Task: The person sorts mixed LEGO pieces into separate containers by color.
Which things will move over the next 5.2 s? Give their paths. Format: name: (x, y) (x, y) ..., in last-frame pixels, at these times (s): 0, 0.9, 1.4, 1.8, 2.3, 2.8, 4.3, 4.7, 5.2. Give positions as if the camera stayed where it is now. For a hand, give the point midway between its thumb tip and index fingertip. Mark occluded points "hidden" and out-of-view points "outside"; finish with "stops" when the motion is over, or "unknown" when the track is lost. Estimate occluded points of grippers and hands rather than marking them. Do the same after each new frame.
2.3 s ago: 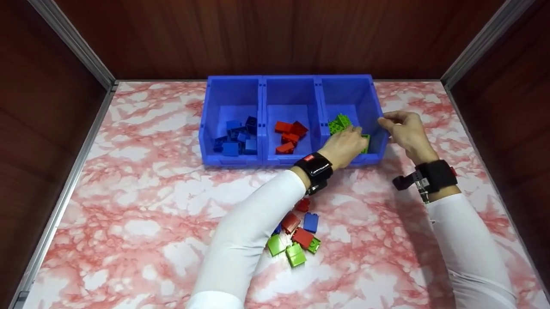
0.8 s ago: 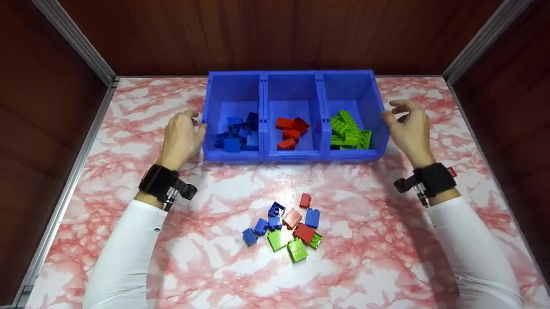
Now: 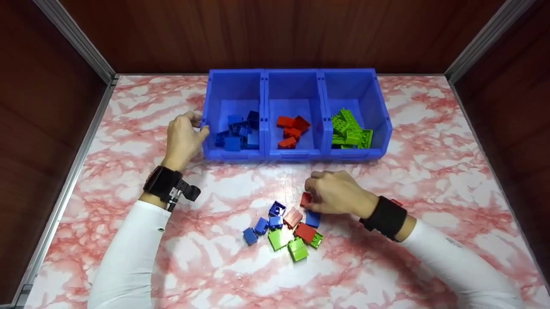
small red brick: (306, 200) (298, 156) (286, 137) (291, 142) stops
dark blue brick: (277, 209) (277, 209) (277, 209) (277, 209) (277, 209) (273, 212) (239, 130) hidden hidden
right hand: (313, 198) (299, 159) (294, 138) (294, 143) (283, 194) (280, 211) (241, 131) (246, 137) (278, 188)

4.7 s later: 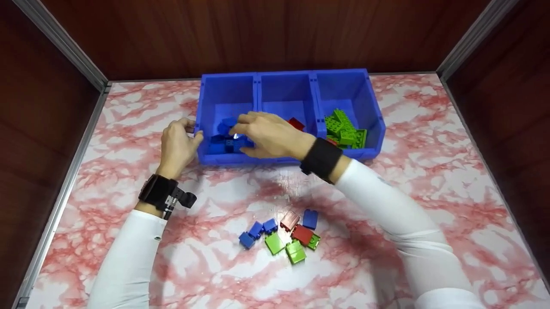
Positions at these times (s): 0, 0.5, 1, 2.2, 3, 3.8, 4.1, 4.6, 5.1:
glossy red brick: (290, 221) (290, 221) (287, 217) (283, 215) (283, 167) (285, 142) (290, 144) (298, 146) (298, 146)
right hand: (240, 141) (274, 191) (290, 221) (286, 219) (280, 173) (288, 142) (289, 155) (306, 204) (313, 223)

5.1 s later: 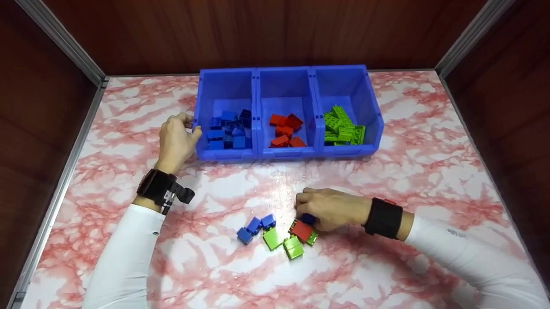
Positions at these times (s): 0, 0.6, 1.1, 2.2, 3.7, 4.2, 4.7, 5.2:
large blue brick: (308, 219) (294, 188) (243, 143) hidden hidden hidden hidden hidden
large red brick: (301, 230) (301, 230) (301, 230) (301, 230) (302, 230) (305, 210) (299, 151) (280, 132)
right hand: (311, 219) (297, 192) (245, 146) (238, 155) (301, 231) (304, 214) (296, 153) (285, 134)

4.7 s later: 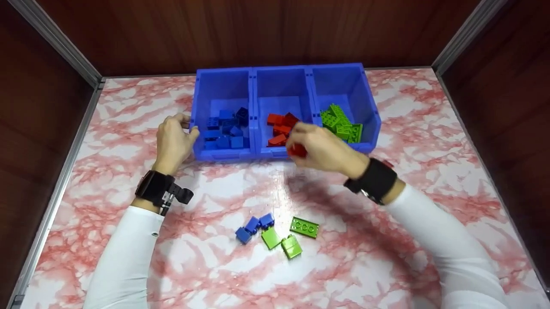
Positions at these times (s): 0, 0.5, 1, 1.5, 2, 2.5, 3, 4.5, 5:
large red brick: (297, 150) (278, 132) (278, 134) (287, 142) stops
flat green plate: (304, 227) (304, 227) (304, 227) (304, 227) (300, 225) (298, 222) (318, 178) (328, 130) (343, 117)
right hand: (294, 152) (283, 133) (282, 136) (294, 181) (303, 225) (304, 222) (317, 180) (323, 128) (292, 223)

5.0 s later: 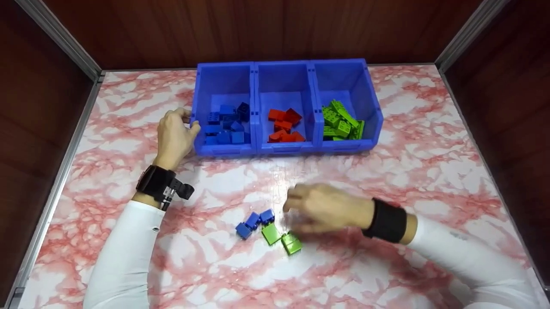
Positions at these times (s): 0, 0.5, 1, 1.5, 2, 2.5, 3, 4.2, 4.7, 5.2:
chunky green brick: (291, 243) (293, 247) (300, 229) (334, 170) (342, 124) (334, 126) stops
small blue brick: (266, 216) (266, 216) (266, 216) (266, 216) (266, 216) (266, 216) (266, 216) (262, 211) (254, 176) (231, 131)
right hand: (293, 219) (291, 250) (300, 230) (330, 177) (336, 128) (331, 128) (331, 134) (269, 207) (256, 178) (235, 131)

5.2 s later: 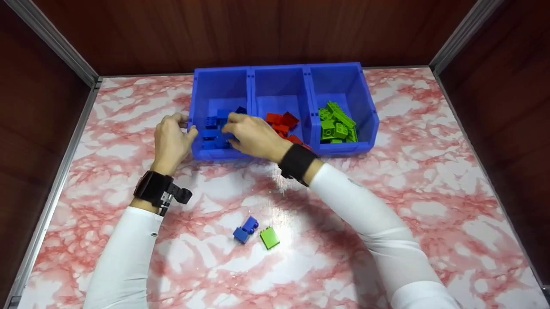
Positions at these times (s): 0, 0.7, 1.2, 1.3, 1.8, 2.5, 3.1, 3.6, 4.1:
small blue brick: (229, 135) (226, 123) stops
smooth green brick: (269, 238) (269, 238) (269, 238) (269, 238) (270, 239) (286, 213) (333, 137) (336, 116) (335, 114)
right hand: (232, 135) (233, 134) (259, 188) (265, 199) (274, 238) (290, 213) (335, 139) (340, 116) (352, 98)

